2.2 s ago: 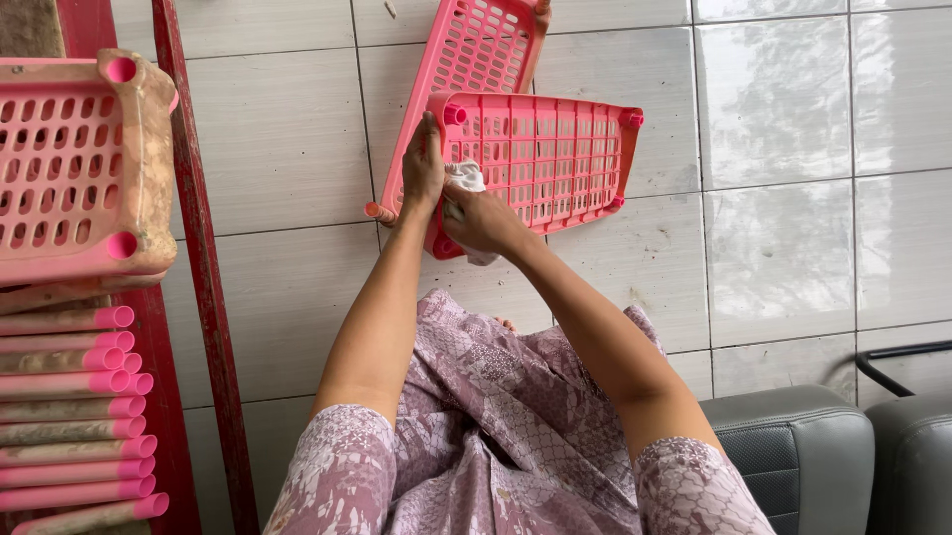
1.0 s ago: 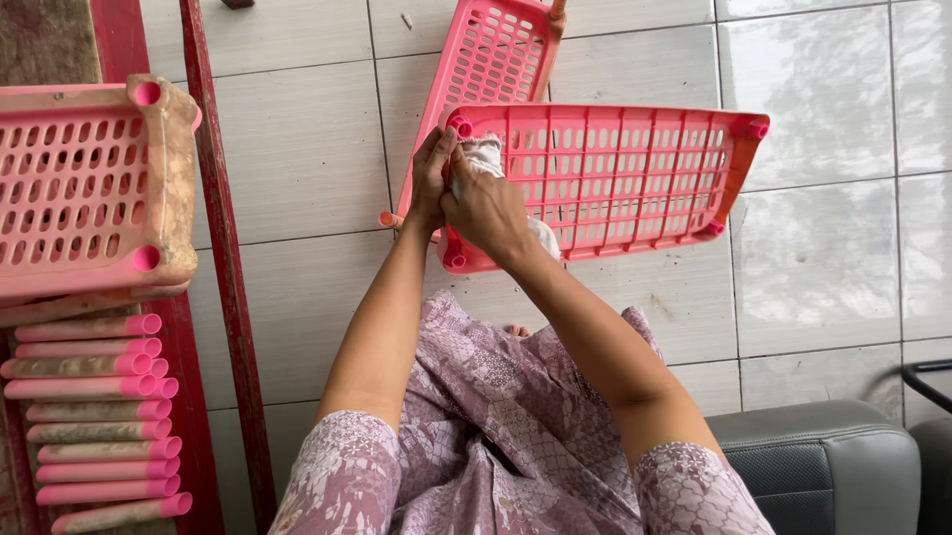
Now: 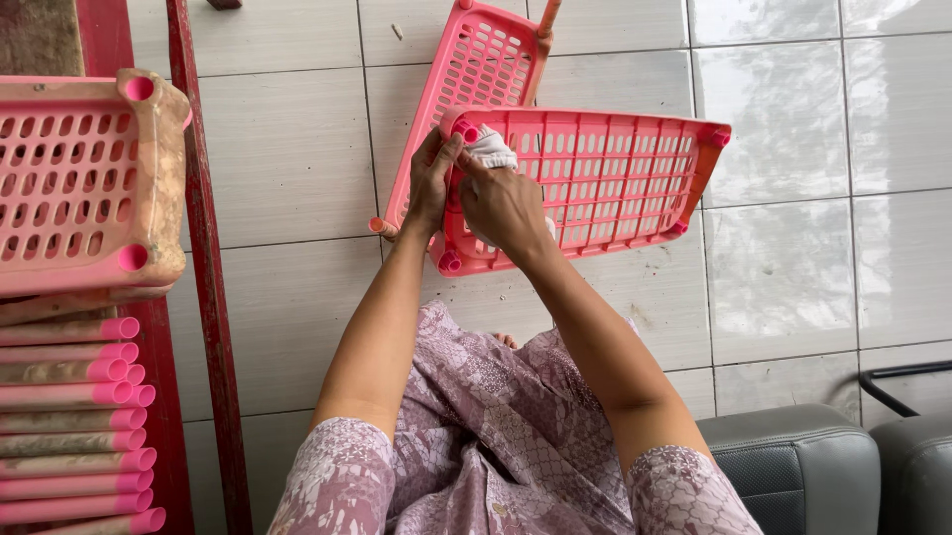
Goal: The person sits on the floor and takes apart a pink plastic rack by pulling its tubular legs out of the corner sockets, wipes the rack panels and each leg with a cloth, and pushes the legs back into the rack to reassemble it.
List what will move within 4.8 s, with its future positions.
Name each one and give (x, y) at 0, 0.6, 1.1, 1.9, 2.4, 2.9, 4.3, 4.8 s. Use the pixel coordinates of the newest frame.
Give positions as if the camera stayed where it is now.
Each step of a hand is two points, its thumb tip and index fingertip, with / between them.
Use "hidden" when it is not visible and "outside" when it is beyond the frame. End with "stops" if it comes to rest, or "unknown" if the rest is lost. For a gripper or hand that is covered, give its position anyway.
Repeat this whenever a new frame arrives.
pink slotted rack panel: (580, 183) (580, 162) (513, 85) (596, 103) (622, 85) (523, 65) (541, 111) (531, 116)
white cloth: (488, 155) (472, 197) (556, 212) hidden hidden (597, 246) (540, 186) (511, 182)
left hand: (456, 136)/(467, 137) (439, 132)/(451, 124) (414, 134)/(410, 120) (338, 115)/(371, 88) (489, 206)/(477, 165) (426, 171)/(418, 135) (408, 179)/(450, 139) (411, 175)/(450, 139)
right hand: (469, 181)/(458, 150) (467, 220)/(464, 197) (526, 212)/(526, 204) (694, 183)/(670, 152) (673, 162)/(680, 154) (617, 177)/(617, 184) (523, 220)/(520, 203) (500, 212)/(510, 197)

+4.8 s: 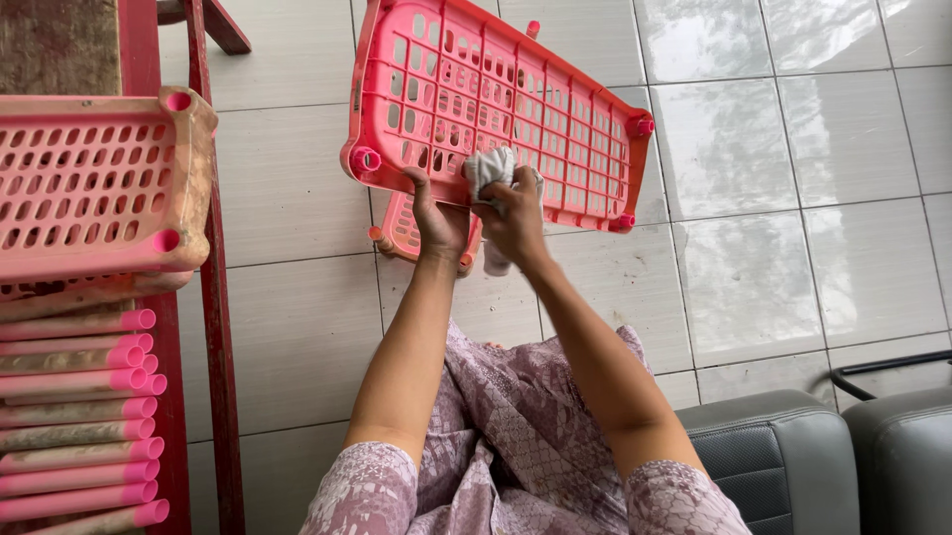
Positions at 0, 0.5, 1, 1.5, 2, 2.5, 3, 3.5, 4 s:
pink slotted rack panel: (503, 119) (512, 117) (501, 117) (495, 119) (494, 126) (499, 129) (484, 137) (491, 155) (511, 176)
white cloth: (489, 178) (511, 196) (500, 271) (553, 154) (560, 191) (580, 233) (560, 167) (472, 171) (477, 173)
left hand: (400, 169)/(435, 144) (389, 167)/(430, 145) (400, 172)/(419, 144) (382, 177)/(407, 147) (384, 182)/(412, 152) (379, 182)/(412, 150) (377, 184)/(408, 154) (388, 178)/(423, 158) (402, 181)/(439, 160)
right hand: (481, 205)/(489, 192) (490, 215)/(471, 201) (521, 220)/(512, 209) (536, 173)/(533, 147) (507, 174)/(531, 145) (596, 186)/(607, 172) (553, 175)/(553, 170) (468, 194)/(464, 176) (460, 191)/(461, 166)

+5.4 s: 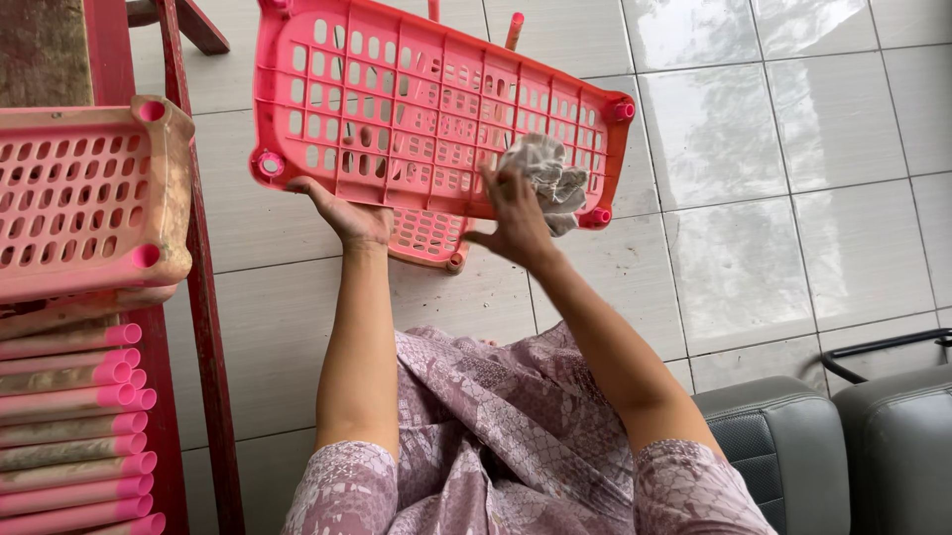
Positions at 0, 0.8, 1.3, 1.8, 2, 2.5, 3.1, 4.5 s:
pink slotted rack panel: (443, 116) (426, 120) (445, 125) (428, 129) (411, 118) (468, 141) (469, 143) (446, 132)
white cloth: (544, 178) (480, 170) (450, 200) (498, 95) (564, 157) (466, 119) (443, 136) (448, 175)
left hand: (285, 181)/(321, 135) (343, 176)/(381, 146) (348, 176)/(378, 152) (348, 184)/(364, 162) (332, 188)/(356, 158) (380, 185)/(399, 169) (386, 178)/(420, 158) (365, 174)/(401, 158)
right hand: (483, 219)/(493, 165) (479, 195)/(483, 152) (467, 225)/(450, 219) (513, 136)/(505, 103) (558, 167)/(562, 143) (476, 167)/(475, 141) (458, 183)/(457, 155) (458, 202)/(449, 189)

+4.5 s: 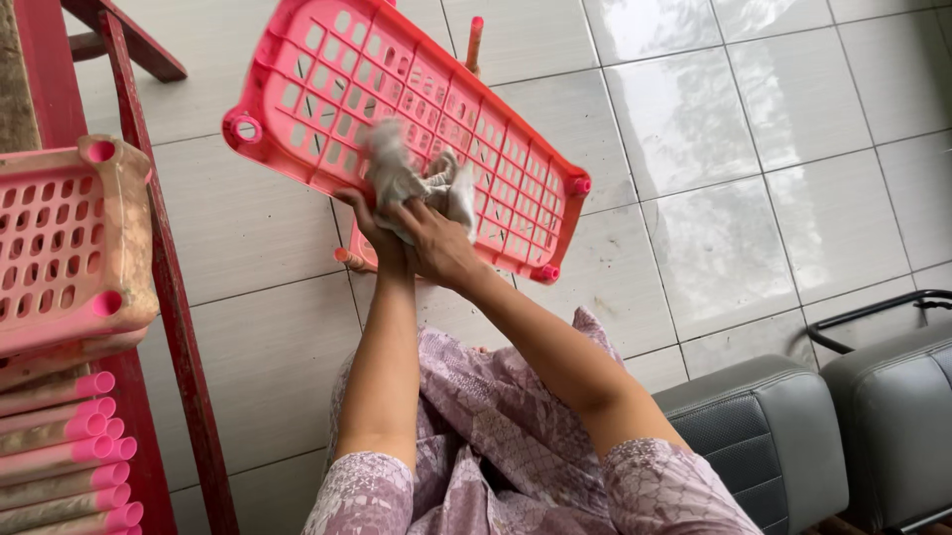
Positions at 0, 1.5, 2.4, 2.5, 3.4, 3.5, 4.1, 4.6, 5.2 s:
pink slotted rack panel: (414, 137) (363, 126) (327, 75) (350, 66) (343, 81) (313, 78) (307, 61) (310, 72) (288, 81)
white cloth: (419, 181) (550, 232) (562, 146) (478, 137) (487, 215) (526, 213) (511, 168) (551, 168) (544, 209)
left hand: (333, 187)/(370, 166) (285, 200)/(295, 175) (408, 168)/(388, 146) (403, 173)/(400, 152) (348, 163)/(369, 150) (355, 167)/(348, 148) (395, 181)/(375, 158) (414, 193)/(381, 166) (389, 187)/(352, 161)
right hand: (432, 208)/(422, 195) (547, 187)/(557, 194) (517, 144)/(533, 120) (465, 161)/(472, 133) (484, 235)/(491, 220) (536, 200)/(542, 195) (497, 187)/(494, 169) (502, 155)/(513, 133) (564, 152)/(558, 167)

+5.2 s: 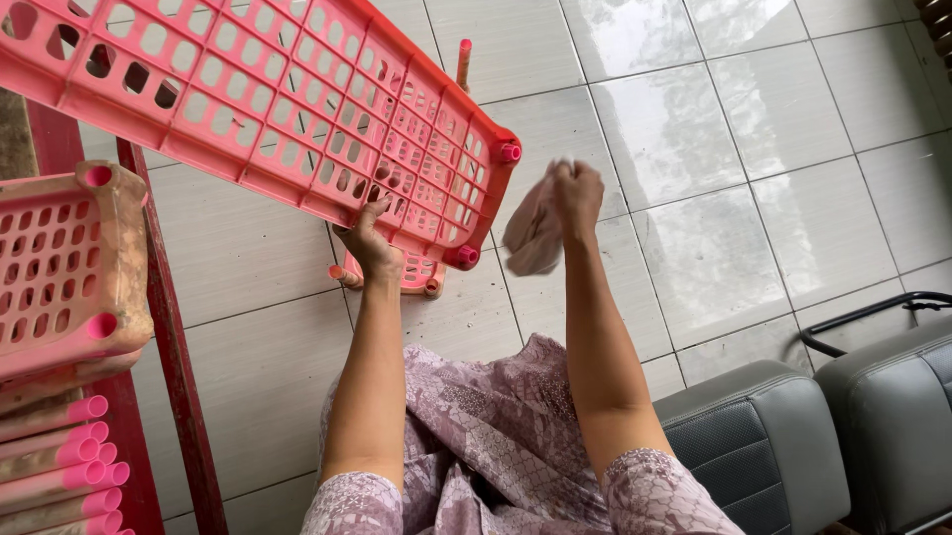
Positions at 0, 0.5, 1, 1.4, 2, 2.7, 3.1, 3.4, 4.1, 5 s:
pink slotted rack panel: (283, 101) (264, 107) (245, 115) (246, 128) (233, 123) (224, 128) (205, 131) (203, 129) (210, 133) (187, 135)
white cloth: (535, 223) (488, 192) (533, 169) (485, 207) (489, 237) (458, 234) (527, 192) (513, 205) (505, 213) (444, 238)
left hand: (383, 204)/(346, 179) (365, 200)/(335, 187) (338, 200)/(316, 178) (347, 212)/(334, 198) (335, 206)/(308, 187) (327, 211)/(308, 181) (312, 211)/(285, 174) (319, 206)/(294, 171) (333, 207)/(299, 195) (324, 208)/(301, 181)
right hand: (554, 167)/(548, 182) (481, 205)/(490, 183) (518, 172)/(519, 157) (471, 208)/(469, 205) (521, 195)/(512, 181) (465, 242)/(464, 204) (551, 147)/(548, 144) (447, 220)/(431, 217) (517, 179)/(514, 187) (453, 225)/(453, 222)

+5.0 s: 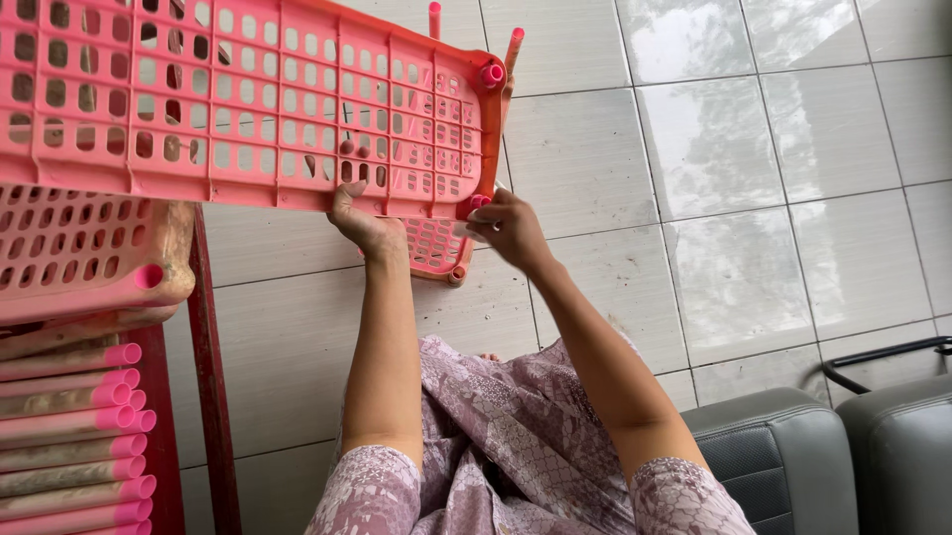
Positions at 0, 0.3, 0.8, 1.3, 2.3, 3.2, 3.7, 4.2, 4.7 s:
pink slotted rack panel: (238, 101) (271, 80) (395, 60) (576, 94) (404, 101) outside outside (49, 259) (49, 259)
white cloth: (473, 229) (551, 204) (546, 212) (534, 222) (445, 258) (212, 352) (382, 245) (416, 260) (359, 273)
left hand: (360, 187)/(340, 158) (391, 185)/(362, 174) (442, 190)/(439, 174) (502, 208)/(522, 162) (346, 216)/(357, 194) (79, 277)/(33, 283) (59, 312)/(27, 326) (399, 274)/(370, 242) (360, 251)/(343, 252)
right hand: (483, 217)/(483, 213) (575, 154)/(573, 139) (567, 175)/(569, 159) (550, 184)/(544, 179) (454, 183)/(439, 172) (178, 286)/(181, 279) (382, 215)/(373, 189) (423, 243)/(408, 219) (542, 304)/(548, 305)

